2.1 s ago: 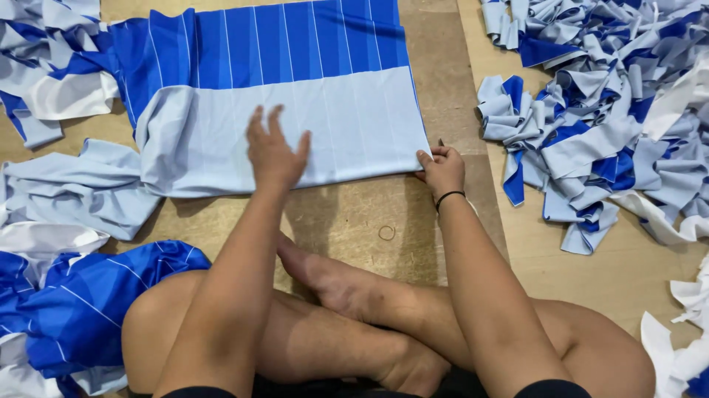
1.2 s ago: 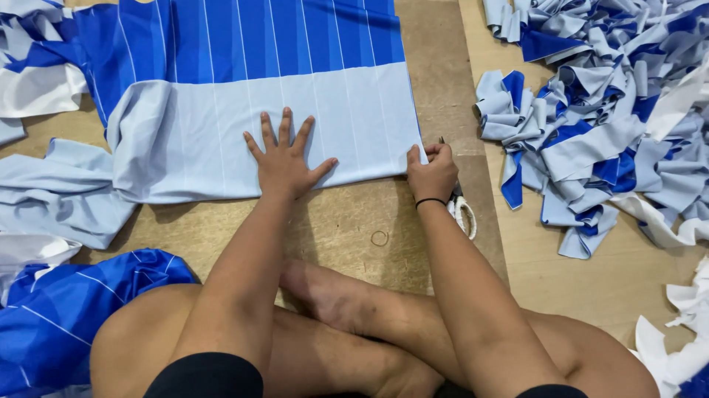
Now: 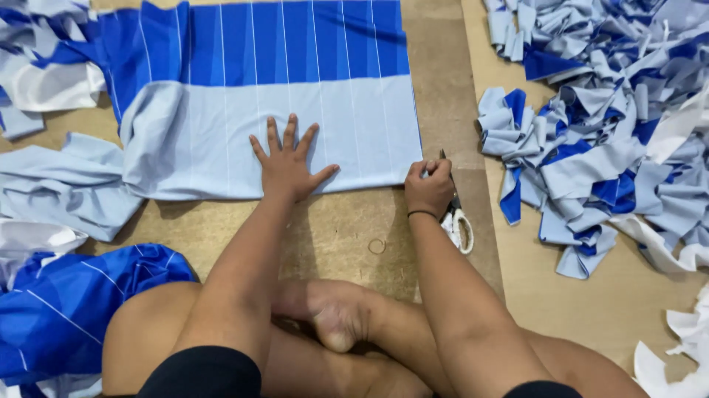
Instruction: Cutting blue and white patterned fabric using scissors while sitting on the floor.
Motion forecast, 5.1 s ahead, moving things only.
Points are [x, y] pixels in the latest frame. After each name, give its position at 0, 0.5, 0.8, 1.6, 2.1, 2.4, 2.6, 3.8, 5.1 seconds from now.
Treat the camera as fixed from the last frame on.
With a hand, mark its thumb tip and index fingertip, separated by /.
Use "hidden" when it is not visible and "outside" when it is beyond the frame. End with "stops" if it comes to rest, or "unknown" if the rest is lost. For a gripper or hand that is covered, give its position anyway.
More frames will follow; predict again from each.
white-handled scissors: [455, 210] [455, 210] [455, 210] [467, 216] [424, 243] [414, 240] [410, 236] [403, 207] [397, 156]
left hand: [339, 163]/[315, 119] [341, 163]/[318, 120] [338, 162]/[320, 125] [374, 185]/[362, 158] [378, 187]/[362, 152] [381, 190]/[360, 151] [382, 190]/[359, 151] [381, 192]/[359, 153] [379, 201]/[358, 159]
right hand: [426, 157]/[433, 164] [416, 171]/[442, 165] [448, 255]/[475, 232] [460, 248]/[467, 245] [426, 269]/[424, 269] [404, 261]/[416, 279] [396, 248]/[409, 271] [385, 220]/[403, 239] [379, 166]/[393, 191]

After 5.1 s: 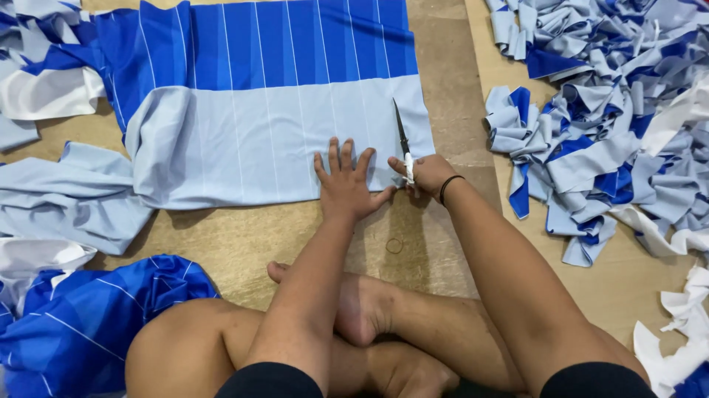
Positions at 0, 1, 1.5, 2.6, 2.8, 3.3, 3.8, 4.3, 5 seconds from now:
white-handled scissors: [405, 149] [397, 115] [395, 103] [414, 165] [414, 165] [414, 165] [414, 165] [414, 165] [411, 172]
blue striped fabric panel: [271, 99] [271, 99] [271, 99] [271, 99] [271, 99] [264, 102] [261, 103] [257, 109] [259, 109]
narrow two-tone blue fabric strip: hidden hidden hidden [415, 80] [417, 99] [410, 88] [415, 123] [409, 127] [407, 82]
right hand: [389, 159]/[402, 184] [380, 127]/[396, 146] [376, 116]/[397, 136] [413, 165]/[435, 161] [392, 55]/[412, 39] [378, 31]/[394, 5] [387, 100]/[391, 96] [377, 86]/[382, 84] [415, 209]/[425, 185]

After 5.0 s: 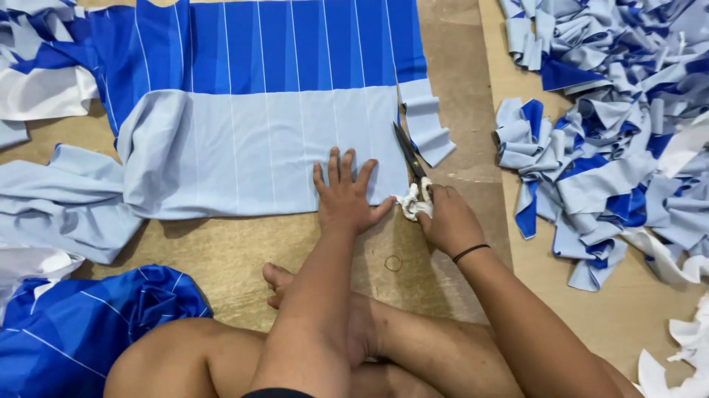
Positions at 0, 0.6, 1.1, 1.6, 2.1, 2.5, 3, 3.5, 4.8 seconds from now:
white-handled scissors: [417, 175] [427, 177] [417, 143] [404, 99] [397, 84] [399, 71] [400, 51] [398, 32] [449, 211]
left hand: [392, 197]/[373, 158] [393, 202]/[372, 161] [393, 197]/[373, 158] [395, 197]/[374, 157] [390, 193]/[370, 154] [391, 190]/[372, 152] [391, 189]/[372, 150] [393, 185]/[373, 148] [388, 182]/[375, 147]
right hand: [418, 213]/[430, 188] [436, 205]/[441, 196] [404, 170]/[416, 181] [388, 112]/[405, 136] [379, 87]/[397, 113] [380, 78]/[400, 104] [379, 59]/[403, 80] [374, 46]/[401, 72] [431, 211]/[438, 238]

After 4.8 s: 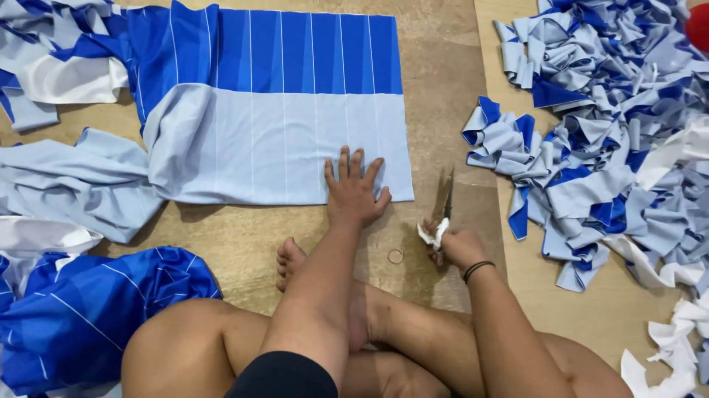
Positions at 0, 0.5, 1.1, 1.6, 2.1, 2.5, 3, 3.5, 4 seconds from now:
white-handled scissors: [444, 219] [403, 258] [397, 242] [398, 232] [397, 220] [394, 206] [395, 193] [394, 181] [391, 169]
left hand: [389, 191]/[378, 159] [376, 188]/[378, 154] [374, 186]/[370, 157] [377, 186]/[370, 158] [378, 185]/[373, 155] [376, 188]/[371, 158] [375, 182]/[370, 154] [381, 195]/[372, 164] [388, 200]/[374, 166]
right hand: [428, 218]/[433, 244] [387, 269]/[390, 286] [380, 250]/[393, 274] [380, 244]/[397, 269] [381, 230]/[397, 252] [378, 220]/[395, 240] [380, 199]/[392, 220] [377, 190]/[391, 213] [376, 177]/[394, 202]

